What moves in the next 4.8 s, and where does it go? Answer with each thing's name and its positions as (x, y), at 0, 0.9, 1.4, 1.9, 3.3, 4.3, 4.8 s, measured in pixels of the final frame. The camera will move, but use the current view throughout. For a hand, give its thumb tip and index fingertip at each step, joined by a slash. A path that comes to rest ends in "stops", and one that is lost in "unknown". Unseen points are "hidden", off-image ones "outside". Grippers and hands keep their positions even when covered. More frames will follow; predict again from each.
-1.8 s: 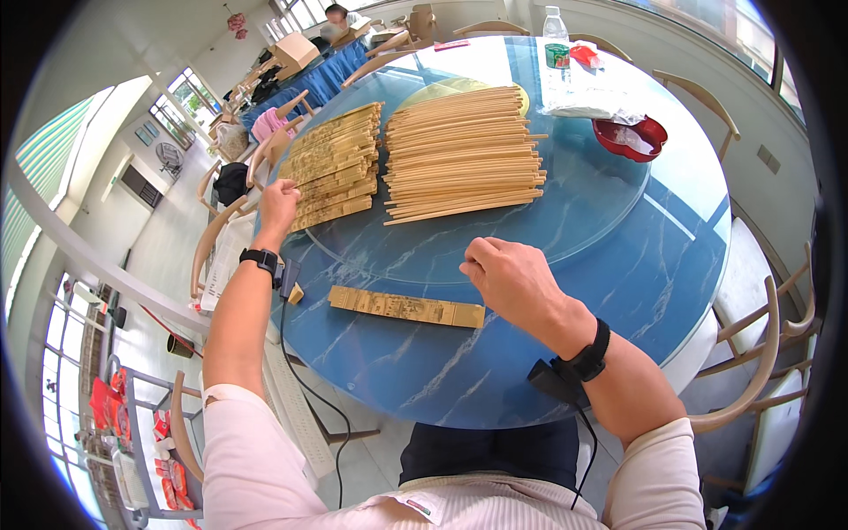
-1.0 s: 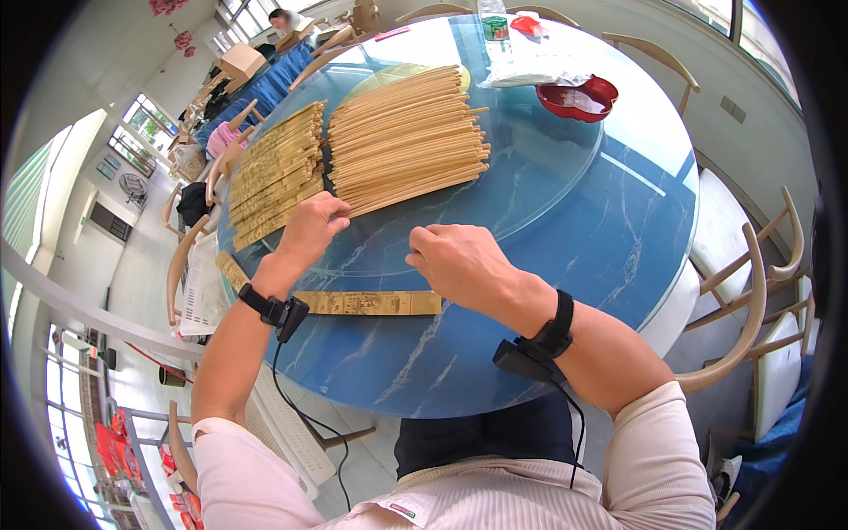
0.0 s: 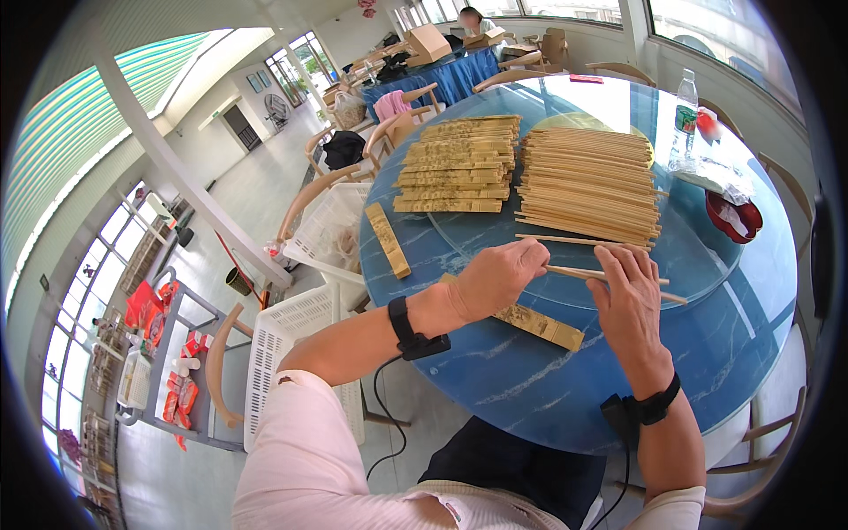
pair of wooden chopsticks: (603, 278) (646, 251) (624, 278) (637, 272) (616, 284) (588, 276) (569, 274)
gold printed paper chopstick sleeve: (514, 315) (521, 316) (523, 305) (573, 253) (526, 222) (543, 216) (546, 211)
left hand: (538, 267)/(537, 260) (538, 346)/(555, 316) (539, 326)/(552, 298) (579, 301)/(577, 298) (536, 237)/(540, 215) (565, 252)/(568, 250) (593, 280)/(596, 274)
right hand: (595, 282)/(600, 256) (645, 238)/(629, 255) (602, 258)/(604, 277) (608, 262)/(620, 263) (607, 281)/(613, 277) (596, 279)/(589, 299) (597, 275)/(600, 266)

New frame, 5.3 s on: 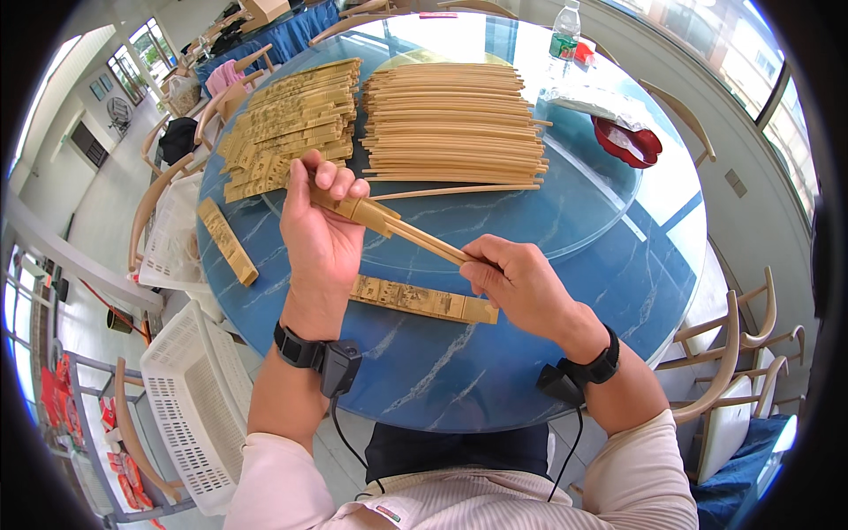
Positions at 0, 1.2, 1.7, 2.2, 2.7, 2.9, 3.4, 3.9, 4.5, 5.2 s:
gold printed paper chopstick sleeve: (325, 196) (370, 223) (383, 182) (561, 183) (604, 172) (575, 149) (522, 188) (388, 152) hidden hidden
left hand: (295, 158)/(320, 156) (422, 226)/(448, 284) (480, 236)/(498, 280) (509, 281)/(512, 282) (471, 241)/(467, 217) (476, 244)/(473, 218) (497, 263)/(495, 251) (421, 177)/(426, 181) (388, 254)/(391, 254) (252, 173)/(259, 157)
right hand: (463, 269)/(464, 258) (515, 210)/(458, 231) (554, 205)/(483, 218) (541, 193)/(529, 197) (557, 184)/(572, 180) (542, 184)/(562, 189) (506, 226)/(508, 231) (505, 211)/(509, 201) (498, 219)/(504, 211) (495, 221)/(500, 218)

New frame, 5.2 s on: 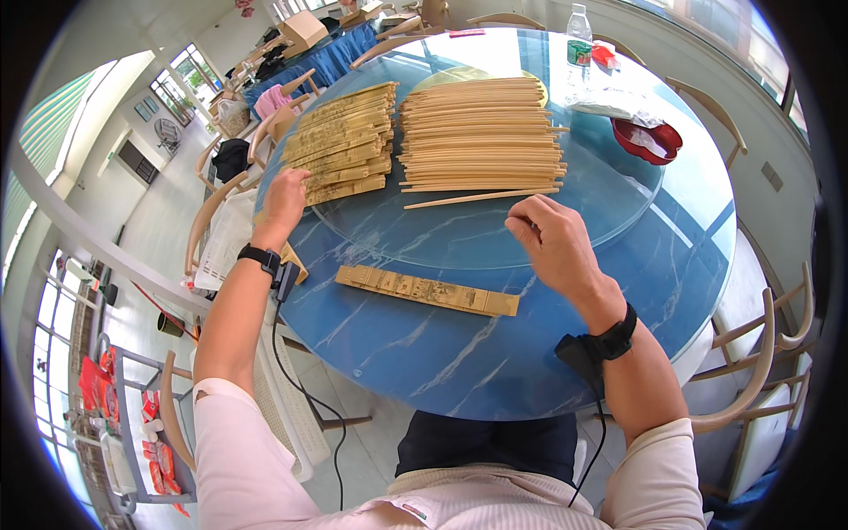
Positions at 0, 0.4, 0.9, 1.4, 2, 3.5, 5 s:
left hand: (301, 190)/(307, 175) (311, 180)/(316, 176) (315, 181)/(315, 172) (254, 236)/(270, 221) (282, 254)/(295, 248) (390, 440)/(399, 426) (386, 452)/(391, 443)
right hand: (510, 222)/(515, 219) (502, 231)/(510, 231) (500, 231)/(508, 229) (499, 238)/(508, 235) (512, 220)/(519, 217) (575, 393)/(573, 371) (585, 516)/(582, 516)

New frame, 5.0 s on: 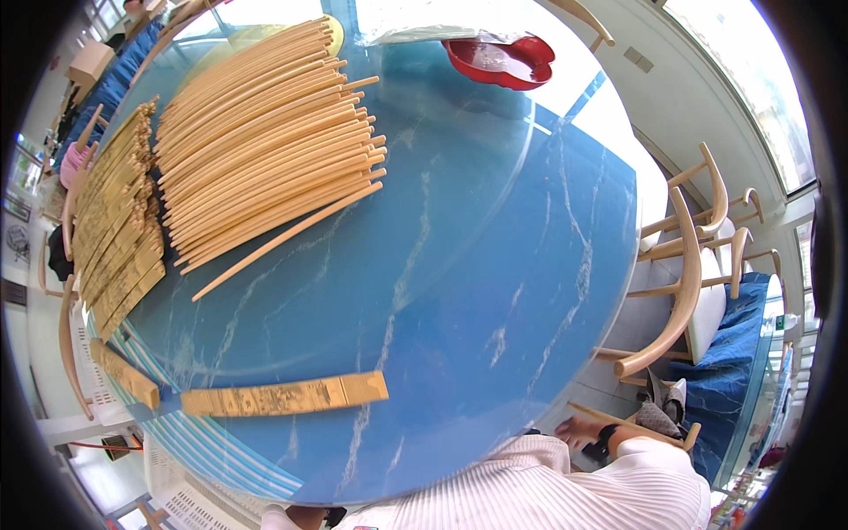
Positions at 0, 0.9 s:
left hand: (350, 474)/(348, 463) (206, 393)/(177, 366)
right hand: (561, 435)/(558, 433) (560, 326)/(551, 322)

